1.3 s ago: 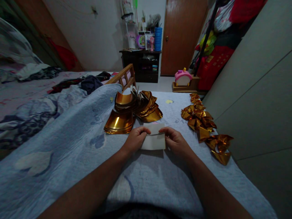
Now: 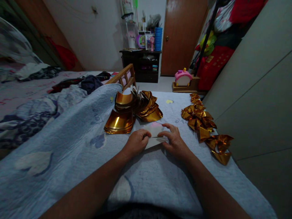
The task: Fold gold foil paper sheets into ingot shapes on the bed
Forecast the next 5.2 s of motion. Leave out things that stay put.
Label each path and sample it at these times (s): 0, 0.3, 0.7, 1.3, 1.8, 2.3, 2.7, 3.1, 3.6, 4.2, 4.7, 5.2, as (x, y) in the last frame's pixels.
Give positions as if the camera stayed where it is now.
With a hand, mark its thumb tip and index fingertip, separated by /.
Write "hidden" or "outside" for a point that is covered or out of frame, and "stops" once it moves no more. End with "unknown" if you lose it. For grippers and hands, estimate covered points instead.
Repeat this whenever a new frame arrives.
left hand: (146, 138)/(151, 138) (146, 138)/(151, 139) (145, 138)/(149, 137) (157, 150)/(156, 143) (152, 140)/(153, 142) (151, 137)/(150, 140) stops
right hand: (163, 142)/(158, 138) (161, 145)/(155, 144) (160, 146)/(156, 146) (158, 145)/(155, 145) (160, 139)/(157, 140) (162, 138)/(160, 139) (162, 139)/(160, 138) (162, 138)/(160, 137) (162, 139)/(160, 138) (163, 139)/(159, 136) (162, 138)/(159, 133) (162, 138)/(160, 135)

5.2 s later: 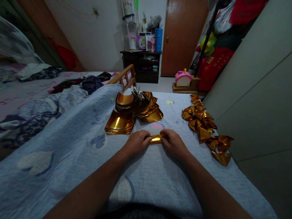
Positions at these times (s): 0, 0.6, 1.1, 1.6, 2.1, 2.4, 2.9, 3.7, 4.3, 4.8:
right hand: (163, 139)/(160, 136) (163, 139)/(159, 135) (163, 139)/(159, 135) (163, 139)/(159, 135) (163, 139)/(160, 136) (163, 139)/(161, 137) (164, 141)/(163, 142) (163, 139)/(162, 135) (162, 139)/(163, 137) (163, 137)/(163, 134)

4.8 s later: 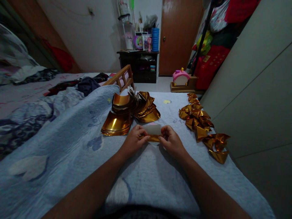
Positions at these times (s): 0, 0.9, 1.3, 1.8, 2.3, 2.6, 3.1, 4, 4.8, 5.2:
left hand: (149, 136)/(147, 138) (150, 135)/(145, 135) (150, 136)/(145, 135) (150, 136)/(146, 136) (151, 136)/(146, 136) (151, 136)/(146, 136) (152, 137)/(147, 136) (152, 133)/(151, 133) (149, 131)/(150, 132) (149, 131)/(150, 133)
right hand: (160, 137)/(160, 134) (160, 137)/(160, 138) (160, 137)/(160, 139) (157, 138)/(154, 136) (157, 139)/(154, 134) (157, 138)/(153, 132) (157, 138)/(153, 133) (158, 136)/(155, 132) stops

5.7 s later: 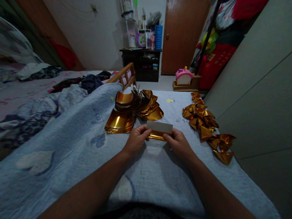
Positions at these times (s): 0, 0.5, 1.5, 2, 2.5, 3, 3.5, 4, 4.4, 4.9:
left hand: (153, 129)/(154, 131) (153, 129)/(155, 131) (154, 130)/(155, 130) (153, 130)/(155, 130) (153, 130)/(155, 130) (153, 130)/(154, 131) (153, 131)/(154, 131) (153, 132)/(156, 131) (153, 133)/(152, 130) (156, 140)/(155, 136)

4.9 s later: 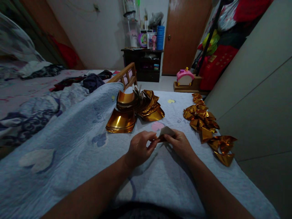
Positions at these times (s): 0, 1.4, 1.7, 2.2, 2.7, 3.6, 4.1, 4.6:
gold foil paper sheet with white back: (163, 135) (159, 135) (159, 136) (159, 137) stops
left hand: (157, 140)/(156, 136) (152, 136)/(154, 136) (152, 136)/(154, 134) (153, 138)/(156, 140) (154, 141)/(155, 140) (152, 141)/(156, 141) (157, 140)/(156, 140) (155, 141)/(156, 139)
right hand: (163, 135)/(160, 136) (166, 136)/(166, 132) (166, 137)/(167, 132) (162, 137)/(161, 140) (156, 139)/(161, 137) (167, 141)/(167, 128) (165, 138)/(161, 137) (162, 139)/(160, 139)

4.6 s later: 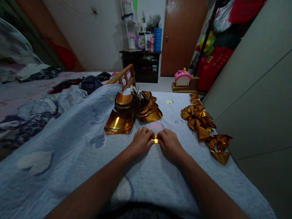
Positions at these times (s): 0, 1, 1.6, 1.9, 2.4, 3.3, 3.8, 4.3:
left hand: (154, 141)/(154, 139) (153, 139)/(153, 142) (151, 140)/(152, 140) (150, 140)/(153, 135) (155, 145)/(155, 139) (152, 135)/(154, 137) (153, 138)/(155, 137) (152, 133)/(154, 134)
right hand: (160, 139)/(158, 139) (155, 140)/(157, 137) (162, 141)/(162, 132) (162, 140)/(162, 134) (160, 143)/(159, 135) (163, 137)/(161, 137) (164, 135)/(163, 133) (164, 133)/(162, 134)

